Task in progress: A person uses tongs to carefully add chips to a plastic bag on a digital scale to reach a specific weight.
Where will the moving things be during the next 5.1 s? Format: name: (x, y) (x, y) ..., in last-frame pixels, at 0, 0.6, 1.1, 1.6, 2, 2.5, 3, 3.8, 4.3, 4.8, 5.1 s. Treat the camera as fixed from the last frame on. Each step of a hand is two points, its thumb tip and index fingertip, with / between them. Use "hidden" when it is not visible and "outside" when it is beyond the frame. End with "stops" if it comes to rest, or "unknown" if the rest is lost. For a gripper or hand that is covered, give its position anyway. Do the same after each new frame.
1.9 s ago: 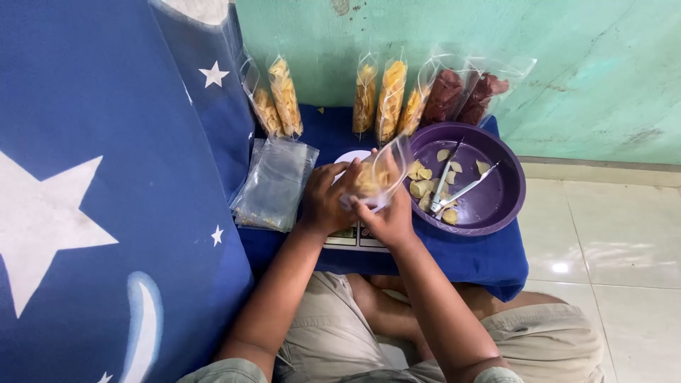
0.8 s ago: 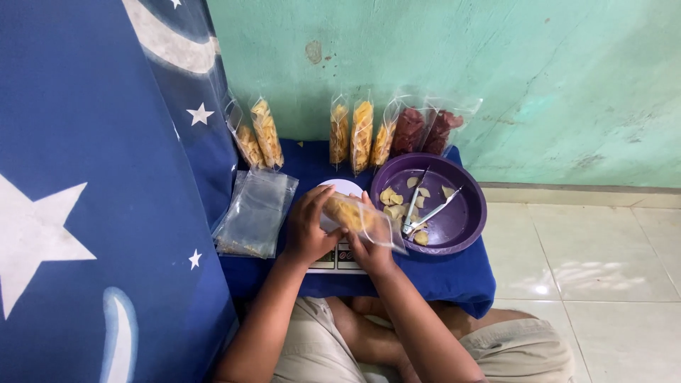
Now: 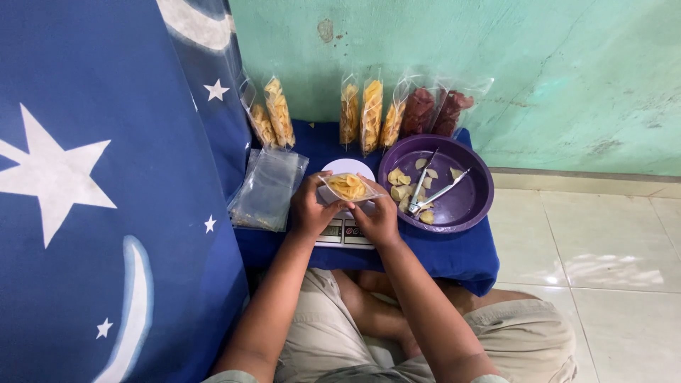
clear zip bag of yellow chips: (348, 187) (351, 194) (351, 195) (352, 195) (350, 192) (341, 153) (314, 118) (307, 109) (302, 111) stops
left hand: (355, 205)/(330, 178) (352, 203)/(333, 178) (347, 201)/(333, 181) (347, 200)/(335, 178) (345, 201)/(335, 174) (328, 174)/(316, 140) (304, 136)/(301, 122) (307, 138)/(300, 123) (303, 140)/(298, 124) (305, 139)/(305, 131) (303, 137)/(294, 126)
right hand: (346, 202)/(359, 181) (349, 202)/(359, 179) (345, 206)/(360, 176) (347, 205)/(361, 177) (348, 205)/(369, 167) (332, 184)/(346, 173) (312, 144)/(329, 117) (308, 132)/(321, 115) (306, 133)/(319, 115) (307, 130)/(322, 116) (307, 129)/(323, 108)

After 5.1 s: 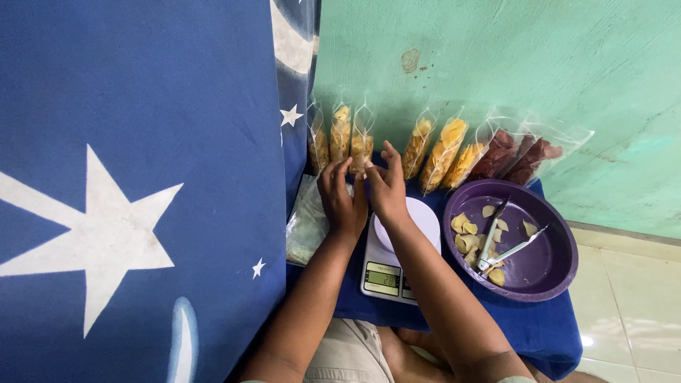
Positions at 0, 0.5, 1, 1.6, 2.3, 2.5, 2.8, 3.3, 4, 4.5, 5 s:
clear zip bag of pale chips: (340, 133) (340, 133) (343, 139) (331, 147) (365, 170) (399, 217) (428, 208) (436, 200) stops
left hand: (362, 173)/(354, 159) (367, 177)/(349, 153) (349, 172)/(342, 160) (332, 173)/(322, 161) (350, 188)/(346, 183) (376, 207)/(377, 201) (382, 201)/(384, 183) (389, 190)/(383, 164) (363, 196)/(364, 181) (354, 197)/(363, 190) (355, 190)/(365, 189)
right hand: (367, 164)/(386, 142) (372, 188)/(385, 162) (415, 223)/(426, 206) (419, 222)/(425, 213) (400, 223)/(439, 191) (390, 226)/(438, 188) (403, 220)/(428, 207) (408, 215)/(431, 206) stops

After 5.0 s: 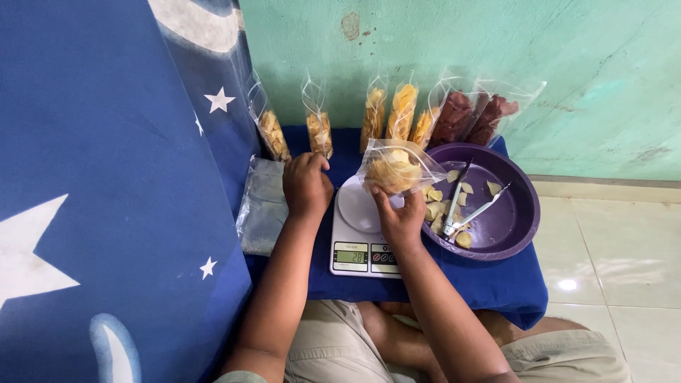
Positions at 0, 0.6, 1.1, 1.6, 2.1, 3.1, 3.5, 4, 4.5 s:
clear zip bag of pale chips: (395, 169) (376, 188) (360, 178) (358, 175) (358, 184) (332, 166) (336, 166) (346, 163) (336, 160)
metal tongs: (464, 205) (464, 205) (464, 205) (453, 209) (450, 202) (445, 179) (425, 183) (414, 178) (422, 182)
left hand: (317, 172)/(325, 170) (382, 211)/(362, 168) (371, 195)/(343, 167) (373, 196)/(341, 173) (363, 190)/(342, 165) (353, 177)/(320, 160) (355, 179)/(321, 161) (346, 180)/(330, 160) (344, 180)/(322, 160)
right hand: (368, 189)/(389, 175) (359, 196)/(386, 165) (386, 201)/(405, 158) (466, 206)/(444, 189) (462, 215)/(452, 186) (484, 169)/(429, 148) (449, 165)/(404, 162) (456, 165)/(409, 158) (461, 161)/(399, 149)

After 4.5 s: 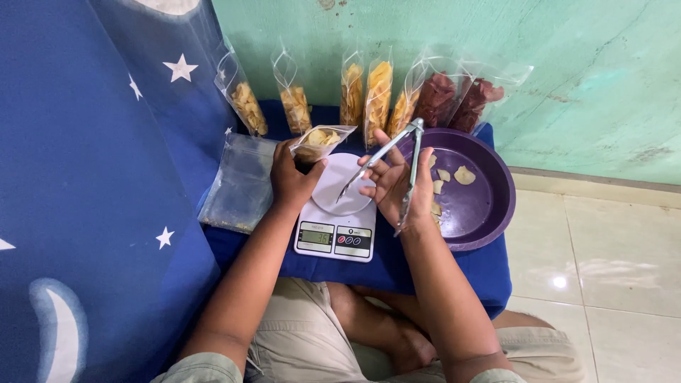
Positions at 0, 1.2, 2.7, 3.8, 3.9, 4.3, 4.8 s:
clear zip bag of pale chips: (318, 143) (317, 142) (325, 157) stops
metal tongs: (394, 168) (394, 158) (421, 186) (397, 180) (396, 180) (403, 177) (451, 155)
right hand: (437, 149)/(377, 134) (409, 148)/(379, 137) (401, 194)/(424, 164) (372, 189)/(385, 156) (368, 189)/(383, 157) (378, 184)/(390, 163) (450, 161)/(458, 138)

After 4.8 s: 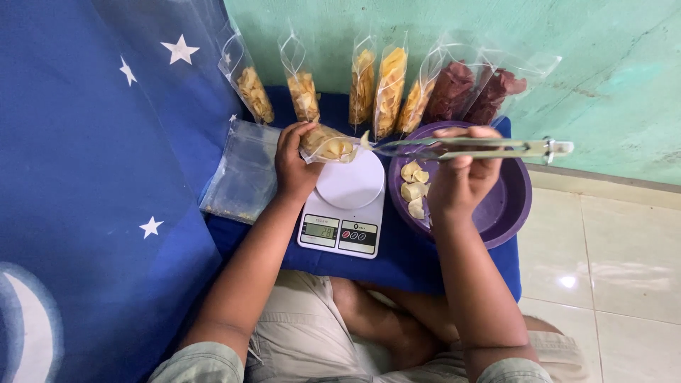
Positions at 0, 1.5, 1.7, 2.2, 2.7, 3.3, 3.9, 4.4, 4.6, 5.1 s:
clear zip bag of pale chips: (329, 145) (342, 140) (344, 142) (342, 144) (344, 144) (344, 144) (344, 143) (343, 144) (335, 141) (323, 142)
metal tongs: (468, 148) (411, 163) (412, 172) (380, 196) (408, 198) (404, 195) (404, 189) (421, 188) (427, 188) (435, 187)
left hand: (330, 149)/(315, 126) (346, 178)/(325, 137) (338, 177)/(328, 137) (329, 169)/(324, 133) (339, 170)/(326, 136) (342, 175)/(328, 138) (349, 181)/(330, 142) (352, 180)/(332, 157) (344, 160)/(317, 139) (321, 141)/(305, 120)
right hand: (466, 155)/(475, 130) (381, 169)/(436, 124) (382, 180)/(436, 133) (360, 204)/(390, 157) (375, 204)/(421, 165) (367, 203)/(416, 164) (367, 195)/(417, 157) (380, 202)/(421, 155) (396, 204)/(429, 157) (415, 203)/(435, 171)

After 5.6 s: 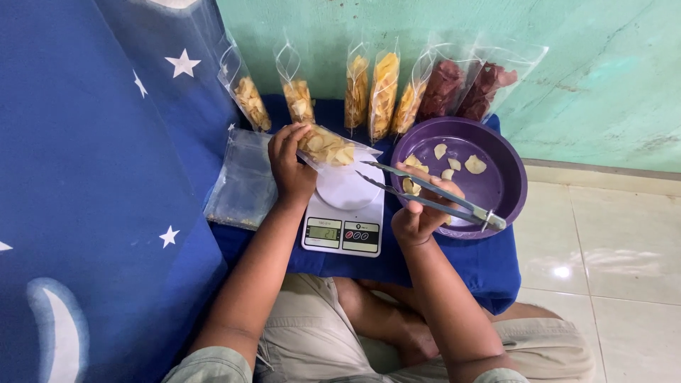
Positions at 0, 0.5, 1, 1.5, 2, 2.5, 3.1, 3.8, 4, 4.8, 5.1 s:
metal tongs: (434, 195) (411, 195) (417, 188) (430, 188) (431, 193) (451, 197) (449, 181) (448, 185) (431, 183) (425, 187) (457, 190)
right hand: (411, 205)/(433, 182) (375, 194)/(410, 179) (385, 184)/(420, 174) (402, 186)/(429, 174) (409, 194)/(433, 182) (426, 198)/(456, 186) (426, 172)/(459, 159) (423, 196)/(451, 165) (404, 193)/(429, 166) (396, 191)/(419, 168) (435, 191)/(458, 174)

